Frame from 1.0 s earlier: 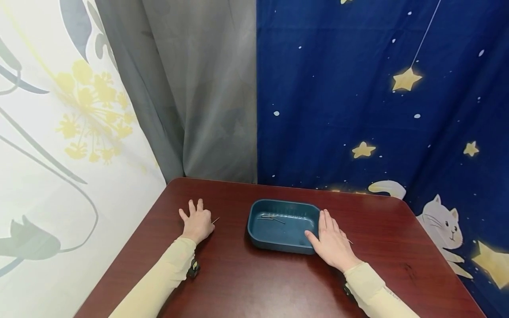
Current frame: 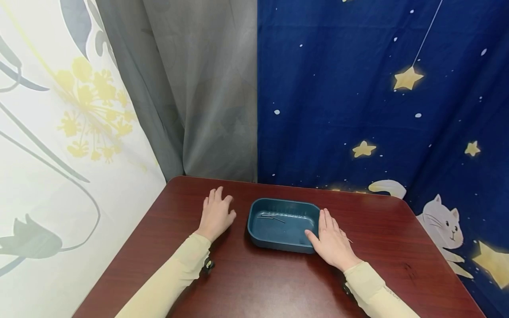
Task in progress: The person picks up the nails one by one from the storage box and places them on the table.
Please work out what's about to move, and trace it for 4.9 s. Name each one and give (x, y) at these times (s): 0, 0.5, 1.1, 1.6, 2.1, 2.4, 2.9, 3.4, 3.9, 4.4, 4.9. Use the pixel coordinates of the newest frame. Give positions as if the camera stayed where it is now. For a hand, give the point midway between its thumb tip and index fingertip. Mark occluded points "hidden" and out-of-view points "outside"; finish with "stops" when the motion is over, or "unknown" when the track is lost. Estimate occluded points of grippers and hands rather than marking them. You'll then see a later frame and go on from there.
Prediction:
thin metal nail: (270, 216) (270, 216) hidden hidden hidden hidden hidden hidden (282, 225) (279, 223) (272, 219)
left hand: (228, 206) (261, 210) (268, 225) (270, 225) (266, 223) (268, 224) (267, 225) (271, 227) (271, 229) (269, 228) (262, 224)

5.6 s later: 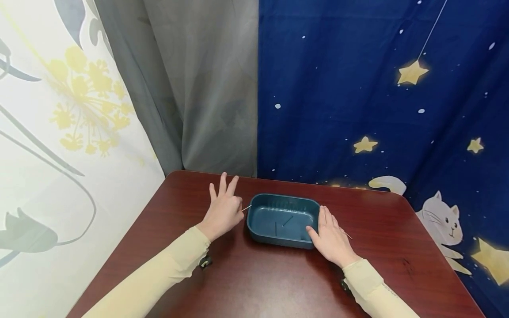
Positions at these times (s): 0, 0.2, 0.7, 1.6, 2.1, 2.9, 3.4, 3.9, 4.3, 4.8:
thin metal nail: (246, 208) (236, 211) (219, 214) (212, 217) stops
left hand: (235, 213) (225, 215) (208, 220) (203, 222) (203, 221) (248, 212) (270, 220) (273, 228) (273, 233) (270, 227)

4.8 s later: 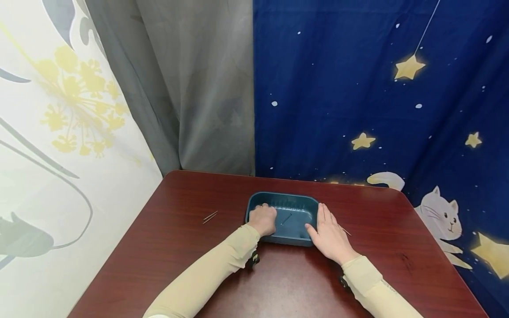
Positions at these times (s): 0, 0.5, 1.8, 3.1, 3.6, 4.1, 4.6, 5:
thin metal nail: hidden (278, 225) (271, 213) (228, 212) (212, 217) stops
left hand: (269, 226) (269, 228) (259, 219) (218, 217) (204, 223) stops

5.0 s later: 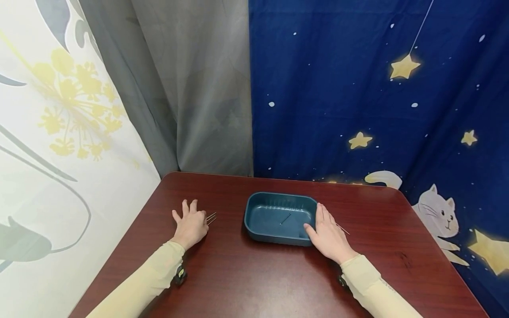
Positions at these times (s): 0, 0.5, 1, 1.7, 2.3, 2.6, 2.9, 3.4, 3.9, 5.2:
thin metal nail: (285, 219) (285, 219) (285, 219) hidden hidden hidden hidden hidden (275, 220) (255, 221)
left hand: (200, 227) (220, 211) (264, 210) (284, 218) (279, 218) (273, 217) (269, 216) (267, 218) (268, 219) (246, 217)

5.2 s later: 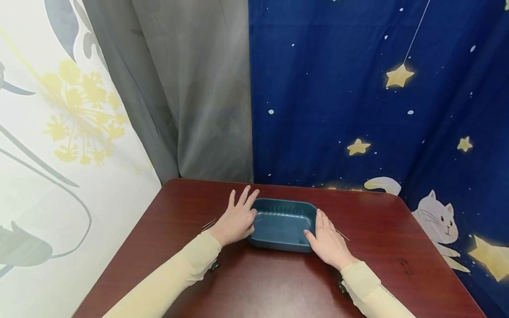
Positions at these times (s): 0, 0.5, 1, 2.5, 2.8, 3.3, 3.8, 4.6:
thin metal nail: (255, 227) (234, 227) (221, 233) hidden (210, 233) stops
left hand: (246, 222) (226, 230) (211, 239) (235, 215) (261, 227) (265, 239) (282, 241) (294, 239)

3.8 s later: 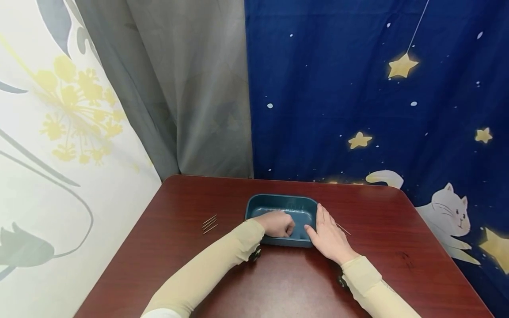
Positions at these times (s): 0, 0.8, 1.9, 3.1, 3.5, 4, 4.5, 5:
thin metal nail: hidden hidden (285, 222) (253, 212) (235, 218) (223, 226) hidden hidden
left hand: (282, 236) (295, 235) (280, 226) (245, 214) (229, 220) (217, 231) stops

